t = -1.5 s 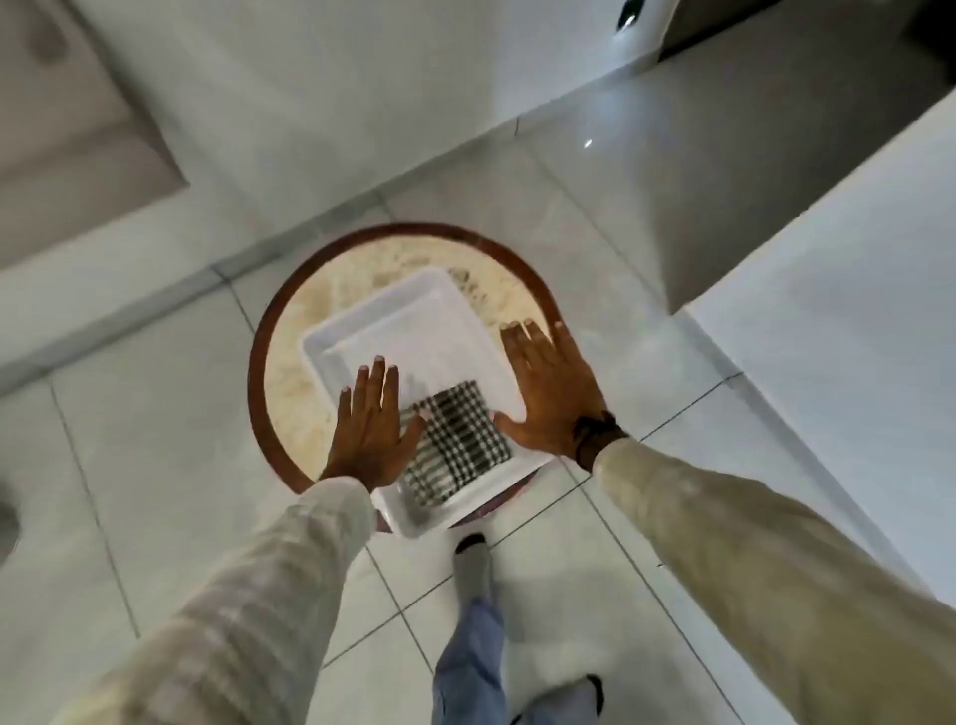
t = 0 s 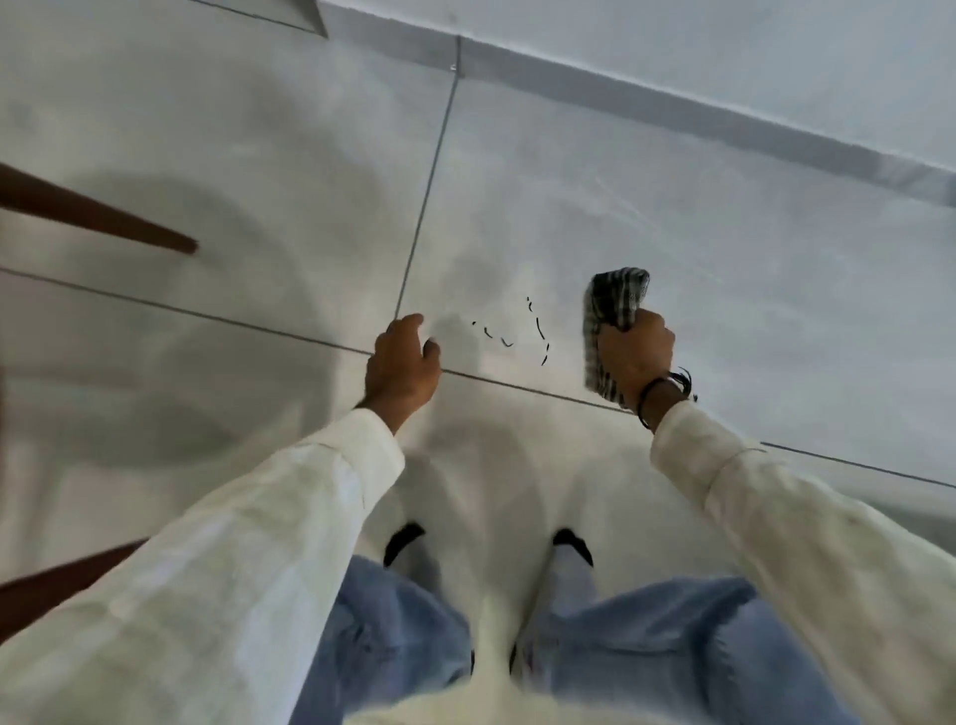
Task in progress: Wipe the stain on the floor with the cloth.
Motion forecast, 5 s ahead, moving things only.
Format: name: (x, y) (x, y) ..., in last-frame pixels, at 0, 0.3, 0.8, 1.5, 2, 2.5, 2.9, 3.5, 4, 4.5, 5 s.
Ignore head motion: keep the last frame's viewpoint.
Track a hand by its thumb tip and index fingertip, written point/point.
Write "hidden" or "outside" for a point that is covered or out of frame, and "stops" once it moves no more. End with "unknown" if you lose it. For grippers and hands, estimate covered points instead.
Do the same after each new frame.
black and white checkered cloth: (614, 332) (551, 352) (587, 352) (567, 331) (561, 301) (493, 313) (514, 313) (505, 345) (519, 294) (504, 347) (504, 355)
left hand: (430, 340)/(418, 321) (432, 340)/(422, 306) (440, 332)/(428, 297) (440, 330)/(428, 294) (436, 329)/(428, 293) (433, 329)/(428, 294) (433, 328)/(428, 293) (434, 328)/(428, 292) (433, 329)/(427, 294) (436, 329)/(429, 296) (481, 357)/(464, 351)
right hand: (607, 321)/(605, 345) (535, 371)/(547, 358) (565, 345)/(593, 319) (540, 340)/(550, 306) (535, 296)/(557, 266) (470, 328)/(465, 291) (492, 330)/(489, 295) (482, 370)/(473, 333) (490, 308)/(495, 273) (493, 326)/(529, 298) (525, 349)/(539, 343)

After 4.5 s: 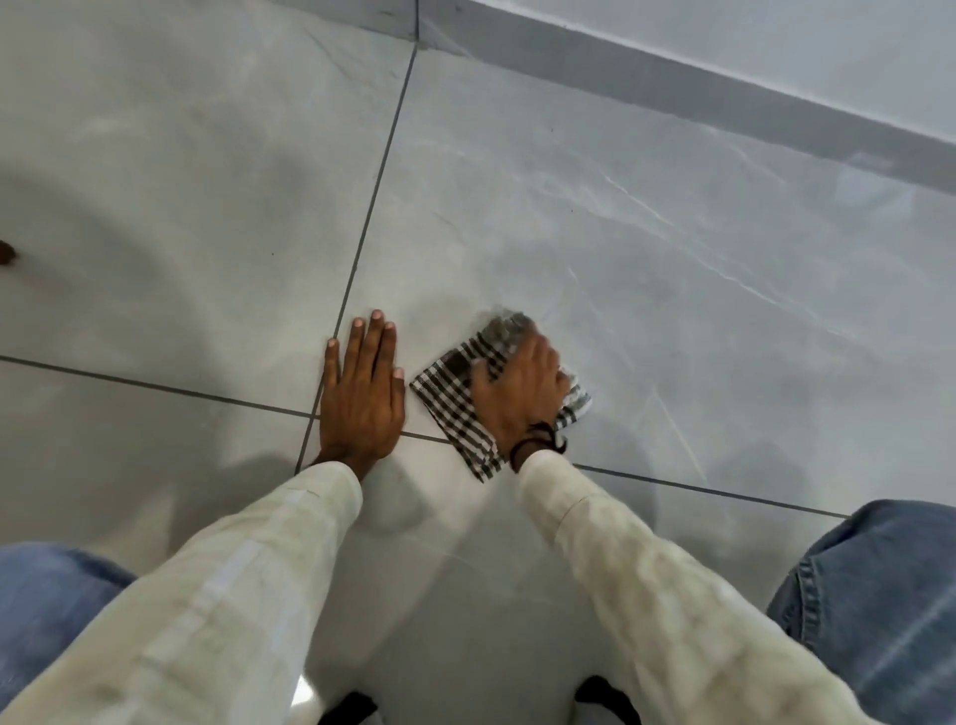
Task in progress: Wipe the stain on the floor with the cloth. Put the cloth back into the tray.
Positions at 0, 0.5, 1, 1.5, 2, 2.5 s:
black and white checkered cloth: (493, 393) (491, 403) (500, 429) hidden hidden hidden
left hand: (392, 370)/(382, 323) (459, 410)/(434, 401) (417, 421)/(366, 399) unknown
right hand: (475, 364)/(525, 324) (522, 395)/(539, 386) (562, 430)/(557, 406) unknown

